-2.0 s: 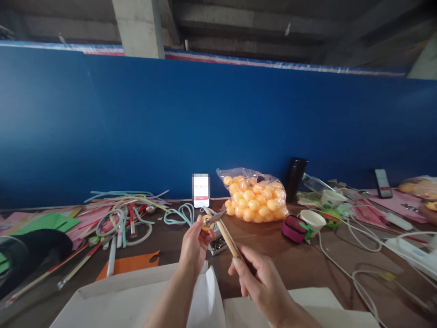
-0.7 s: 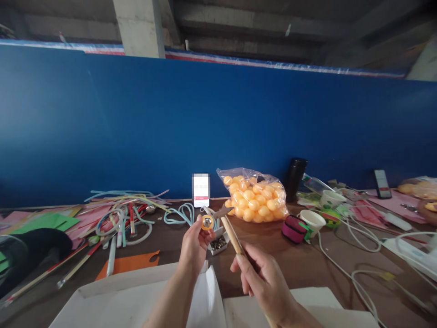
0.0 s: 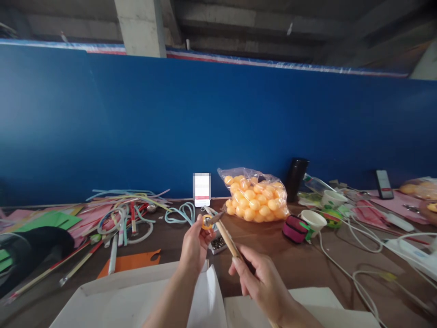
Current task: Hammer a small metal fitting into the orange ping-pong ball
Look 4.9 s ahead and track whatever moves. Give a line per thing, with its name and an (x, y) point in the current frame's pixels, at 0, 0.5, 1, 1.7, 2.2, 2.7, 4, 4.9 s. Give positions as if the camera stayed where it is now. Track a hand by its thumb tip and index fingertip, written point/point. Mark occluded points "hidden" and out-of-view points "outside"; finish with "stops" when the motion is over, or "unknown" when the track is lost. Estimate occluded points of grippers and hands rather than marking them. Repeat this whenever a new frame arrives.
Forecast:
wooden-handled hammer: (234, 250) (244, 246) stops
left hand: (202, 216)/(206, 220) (198, 216)/(200, 221) (201, 220)/(205, 220) (207, 222)/(207, 218) stops
right hand: (233, 258)/(227, 252) (245, 250)/(240, 237) (249, 254)/(244, 244) (226, 215)/(221, 205) (208, 204)/(200, 191) (216, 198)/(205, 189) (221, 240)/(220, 243) (217, 239)/(217, 242)

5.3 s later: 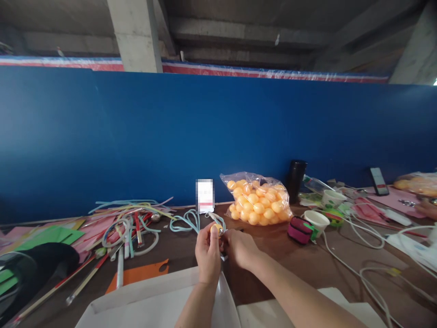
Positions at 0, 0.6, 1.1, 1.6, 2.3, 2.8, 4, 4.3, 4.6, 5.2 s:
orange ping-pong ball: (216, 231) (225, 232) (231, 235) (233, 237) (235, 237) stops
left hand: (215, 228)/(215, 224) (221, 227)/(225, 223) (223, 227)/(233, 232) (227, 229)/(233, 227) (230, 233)/(235, 228) stops
right hand: (226, 245)/(225, 250) (240, 235)/(240, 237) (239, 242)/(239, 243) (241, 241)/(241, 242) stops

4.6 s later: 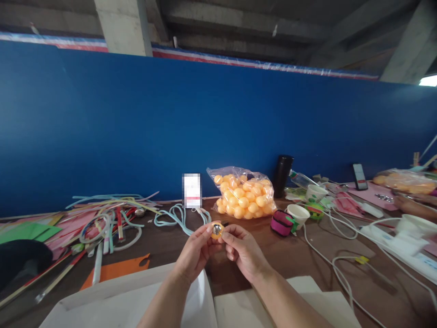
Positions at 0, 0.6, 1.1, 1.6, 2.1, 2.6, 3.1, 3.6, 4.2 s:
wooden-handled hammer: (241, 267) (241, 267) (241, 267) (241, 267) (241, 267) (241, 267) (236, 255) (233, 236) (220, 243)
orange ping-pong ball: (217, 231) (217, 231) (217, 232) (217, 232) (217, 233) (217, 232) (209, 227) (202, 223) (194, 222)
small metal tack: (218, 230) (217, 230) (217, 230) (218, 230) (218, 231) (219, 231) (209, 225) (202, 220) (193, 219)
left hand: (213, 227)/(219, 223) (213, 227)/(220, 224) (213, 227)/(220, 224) (213, 227)/(220, 223) (214, 228)/(220, 224) (215, 228)/(220, 223) (204, 225)/(207, 221) (198, 221)/(201, 220) (189, 221)/(193, 219)
right hand: (224, 233)/(225, 236) (223, 234)/(225, 237) (224, 233)/(225, 236) (224, 233)/(225, 236) (223, 233)/(225, 237) (223, 230)/(226, 235) (240, 265)/(241, 255) (232, 238)/(224, 244) (223, 251)/(216, 256)

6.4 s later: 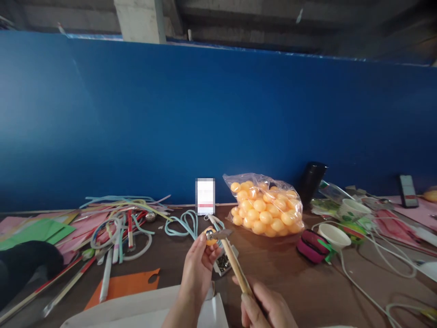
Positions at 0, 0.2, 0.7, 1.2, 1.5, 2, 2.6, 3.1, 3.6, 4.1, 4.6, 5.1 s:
wooden-handled hammer: (238, 271) (235, 277) (242, 278) (243, 283) (243, 284) (241, 285) (243, 283) (243, 282) (242, 283) (249, 280) (243, 285) (243, 285)
right hand: (242, 290)/(232, 283) (241, 294)/(230, 285) (245, 293)/(233, 279) (242, 290)/(232, 282) (242, 290)/(232, 282) (241, 293)/(233, 299) (242, 290)/(233, 283) (244, 291)/(234, 282) (242, 289)/(234, 282) (246, 285)/(237, 277) (243, 291)/(237, 299) (243, 290)/(234, 285)

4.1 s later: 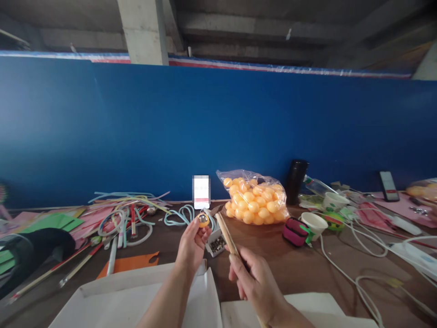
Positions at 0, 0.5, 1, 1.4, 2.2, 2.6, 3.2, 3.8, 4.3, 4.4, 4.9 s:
right hand: (231, 254)/(225, 252) (228, 258)/(225, 269) (228, 258)/(223, 259) (231, 254)/(225, 256) (228, 257)/(222, 257) (226, 261)/(224, 270) (228, 259)/(222, 262) (226, 259)/(223, 269) (227, 258)/(221, 257) stops

